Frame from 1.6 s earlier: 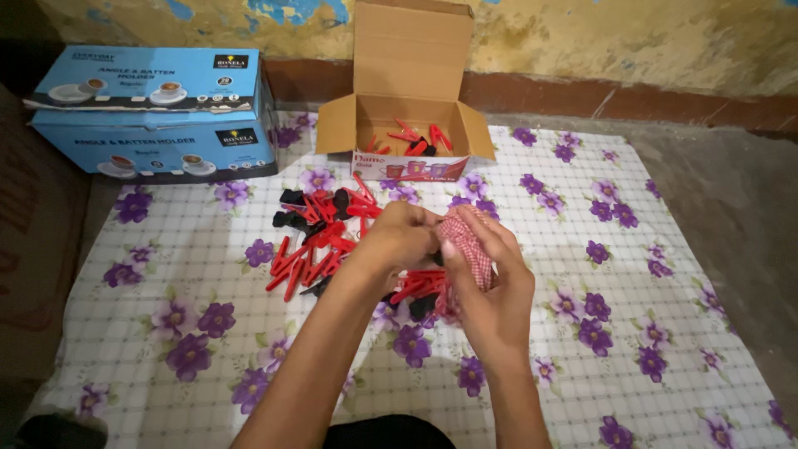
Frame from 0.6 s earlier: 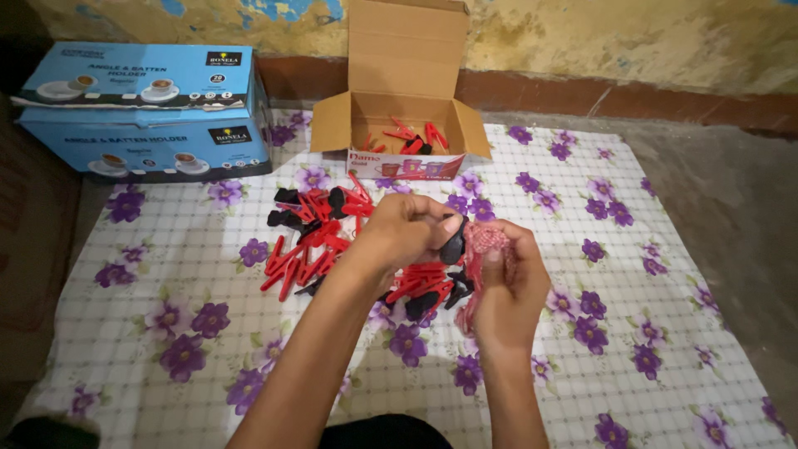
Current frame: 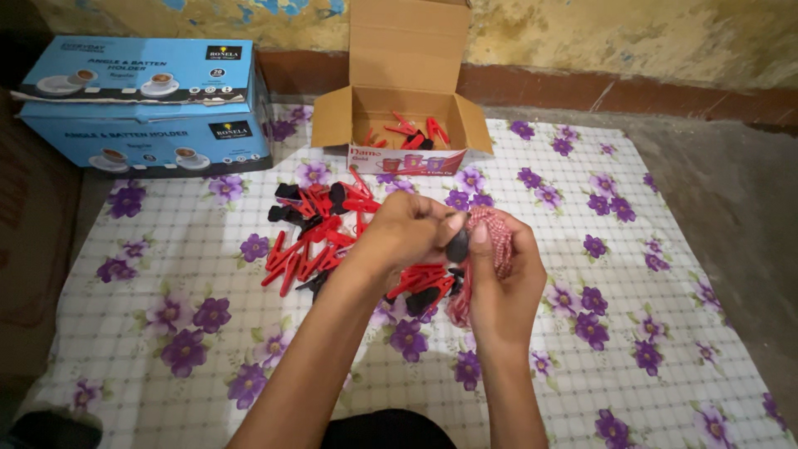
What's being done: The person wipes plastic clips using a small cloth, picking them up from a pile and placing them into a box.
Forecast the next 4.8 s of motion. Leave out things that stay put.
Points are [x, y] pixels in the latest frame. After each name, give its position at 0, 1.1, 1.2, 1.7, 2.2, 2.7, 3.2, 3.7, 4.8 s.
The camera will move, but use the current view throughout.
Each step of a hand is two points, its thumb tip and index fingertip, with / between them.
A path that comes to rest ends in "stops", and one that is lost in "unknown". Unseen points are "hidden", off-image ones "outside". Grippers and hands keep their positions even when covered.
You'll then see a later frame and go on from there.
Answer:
red and white checkered cloth: [490, 243] [489, 256] [524, 243] [468, 254] [503, 246] [493, 276] [508, 252] [515, 262] [489, 261]
black plastic clip: [458, 243] [447, 217] [444, 221] [435, 221] [470, 208] [450, 196] [443, 202] [436, 208] [457, 235]
left hand: [459, 215]/[460, 228] [444, 196]/[443, 200] [441, 203]/[440, 203] [442, 199]/[430, 207] [472, 218]/[468, 209] [454, 202]/[449, 191] [477, 222]/[474, 215] [455, 195]/[436, 206] [458, 215]/[462, 231]
right hand: [479, 230]/[483, 219] [485, 247]/[481, 237] [528, 228]/[521, 229] [456, 256]/[459, 236] [484, 235]/[492, 212] [495, 286]/[483, 259] [495, 245]/[496, 222] [507, 262]/[506, 241] [481, 272]/[479, 245]

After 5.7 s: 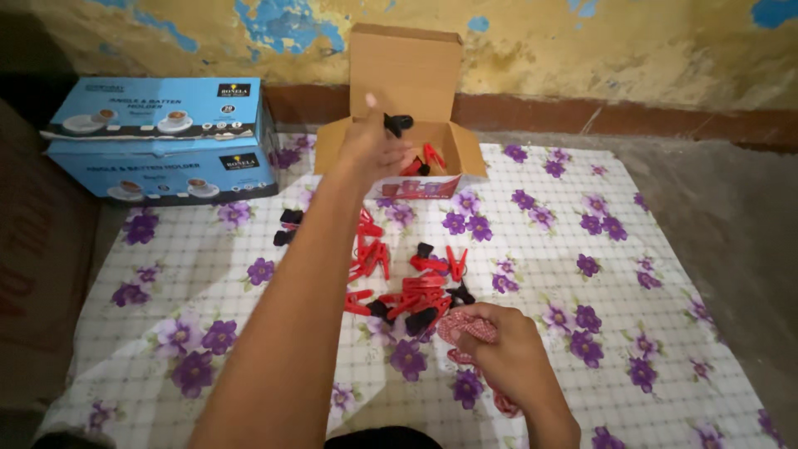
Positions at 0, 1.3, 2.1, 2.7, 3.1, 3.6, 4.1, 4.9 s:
red and white checkered cloth: [465, 329] [482, 320] [484, 240] [479, 209] [496, 223] [447, 224] [446, 249] [470, 212]
black plastic clip: [398, 125] [357, 155] stops
red plastic clip: hidden hidden [444, 195] [434, 221] [452, 224] hidden hidden hidden
left hand: [374, 97]/[403, 127] [362, 228]/[368, 223] [422, 156]/[452, 174] [438, 185]/[450, 189] [456, 202]/[459, 191] [433, 213]/[443, 194] [432, 222]/[442, 199] [441, 199]/[446, 183]
right hand: [454, 334]/[450, 319] [473, 323]/[473, 309] [536, 198]/[533, 191] [479, 202]/[503, 181] [507, 191]/[516, 184] [457, 207]/[481, 171] [463, 220]/[466, 206] [472, 207]/[481, 186]

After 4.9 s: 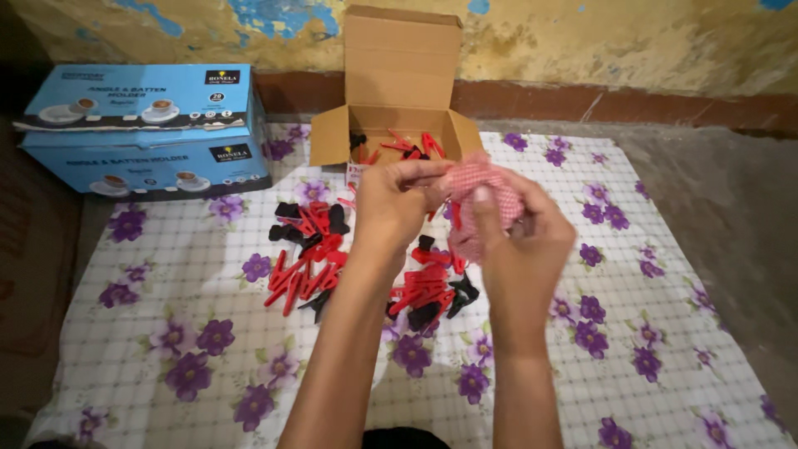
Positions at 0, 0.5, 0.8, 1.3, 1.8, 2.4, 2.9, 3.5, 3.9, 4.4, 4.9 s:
red and white checkered cloth: [479, 196] [458, 208] [468, 244] [474, 218] [467, 226] [503, 213] [460, 205] [479, 218] [517, 207] [449, 194] [446, 196]
red plastic clip: hidden [437, 160] [434, 176] [439, 190] [428, 191] [437, 207] [432, 167] [446, 210] [433, 199] hidden hidden
left hand: [445, 183]/[450, 167] [435, 161]/[440, 146] [429, 156]/[438, 148] [436, 161]/[447, 159] [412, 148]/[434, 161] [447, 165]/[448, 197] [441, 176]/[444, 184] [455, 191]/[461, 184] [431, 175]/[439, 185] [439, 174]/[452, 187] [435, 177]/[439, 168]
right hand: [481, 191]/[491, 168] [457, 204]/[461, 177] [481, 233]/[483, 213] [457, 216]/[460, 193] [484, 203]/[488, 190] [543, 181]/[544, 179] [451, 197]/[464, 158] [518, 199]/[542, 196] [586, 194]/[557, 177] [458, 187]/[471, 162] [453, 181]/[450, 170]

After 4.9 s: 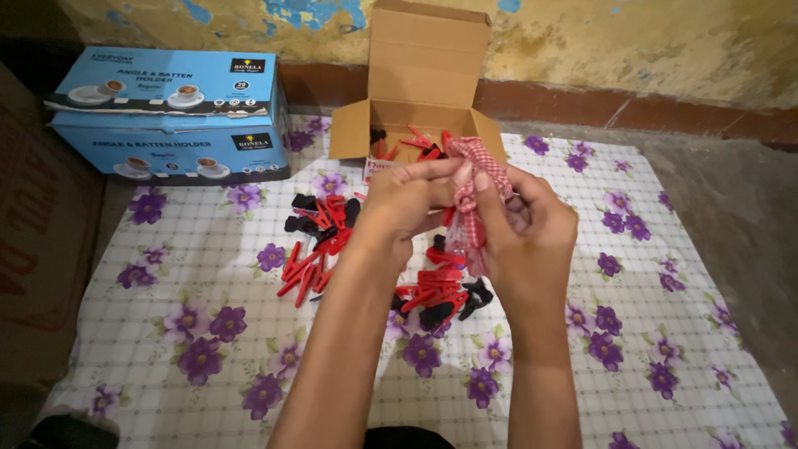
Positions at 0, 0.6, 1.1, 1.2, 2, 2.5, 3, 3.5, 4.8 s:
red and white checkered cloth: [474, 196] [423, 317] [467, 220] [462, 224] [475, 201] [460, 220] [450, 223] [434, 316] [510, 201]
red plastic clip: hidden [448, 168] [463, 176] [457, 176] [453, 151] [436, 199] [433, 185] [432, 157] [439, 195]
left hand: [462, 177]/[466, 168] [446, 150]/[447, 133] [467, 176]/[462, 164] [459, 162]/[457, 154] [460, 166]/[474, 187] [441, 156]/[450, 172] [430, 143]/[449, 158] [418, 121]/[432, 142] [447, 163]/[445, 159]
right hand: [483, 181]/[479, 170] [428, 285]/[432, 282] [485, 208]/[494, 179] [488, 220]/[491, 197] [468, 193]/[476, 167] [457, 223]/[462, 200] [450, 233]/[454, 211] [431, 318]/[426, 326] [517, 188]/[540, 177]

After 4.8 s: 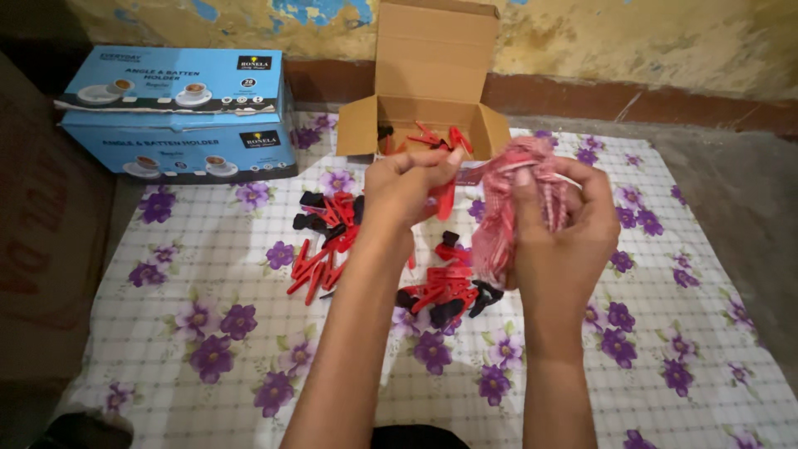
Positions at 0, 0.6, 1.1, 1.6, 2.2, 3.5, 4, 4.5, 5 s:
red and white checkered cloth: [517, 197] [457, 280] [453, 243] [476, 211] [441, 333] [490, 200] [464, 225] [450, 314] [481, 257]
red plastic clip: [445, 192] [449, 185] [428, 209] [430, 210] [419, 180] [451, 205] [447, 190] [444, 176] [453, 189]
left hand: [453, 160]/[451, 156] [443, 154]/[455, 157] [438, 176]/[448, 187] [429, 174]/[439, 193] [399, 133]/[431, 154] [457, 177]/[479, 184] [441, 173]/[443, 191] [432, 153]/[435, 162] [453, 155]/[451, 169]
right hand: [525, 185]/[548, 172] [458, 283]/[442, 272] [456, 224]/[457, 200] [482, 212]/[482, 180] [426, 314]/[414, 306] [493, 201]/[510, 167] [450, 232]/[452, 203] [445, 295]/[446, 282] [495, 201]/[487, 213]

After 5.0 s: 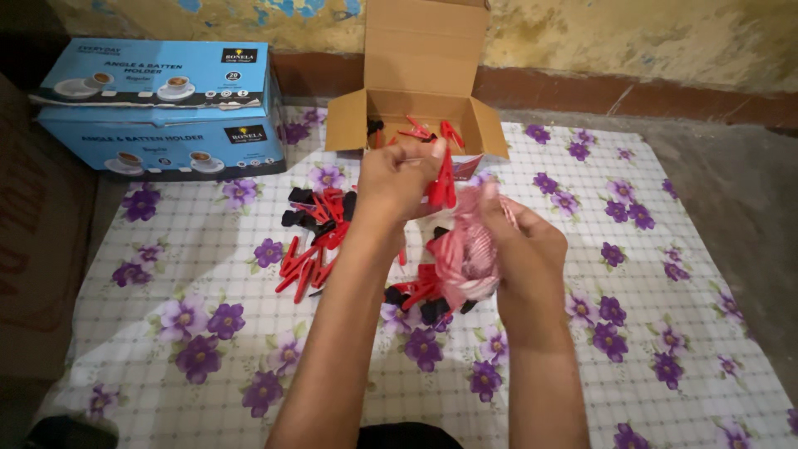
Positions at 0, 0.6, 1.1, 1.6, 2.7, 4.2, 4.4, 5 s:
red and white checkered cloth: [471, 249] [513, 195] [455, 201] [484, 188] [440, 226] [530, 235] [529, 204] [443, 216]
red plastic clip: [443, 180] [453, 201] [433, 191] [428, 171] [420, 164] [441, 195] [456, 195] [430, 160]
left hand: [442, 145]/[441, 159] [460, 169]/[457, 175] [436, 161]/[443, 151] [419, 148]/[419, 147] [411, 143]/[419, 134] [464, 147]/[459, 182] [465, 153]/[471, 178] [420, 134]/[436, 152]
right hand: [485, 191]/[477, 204] [515, 193]/[550, 166] [452, 198]/[452, 160] [472, 195]/[473, 170] [447, 234]/[446, 211] [575, 201]/[558, 191] [555, 189]/[551, 172] [453, 243]/[442, 217]

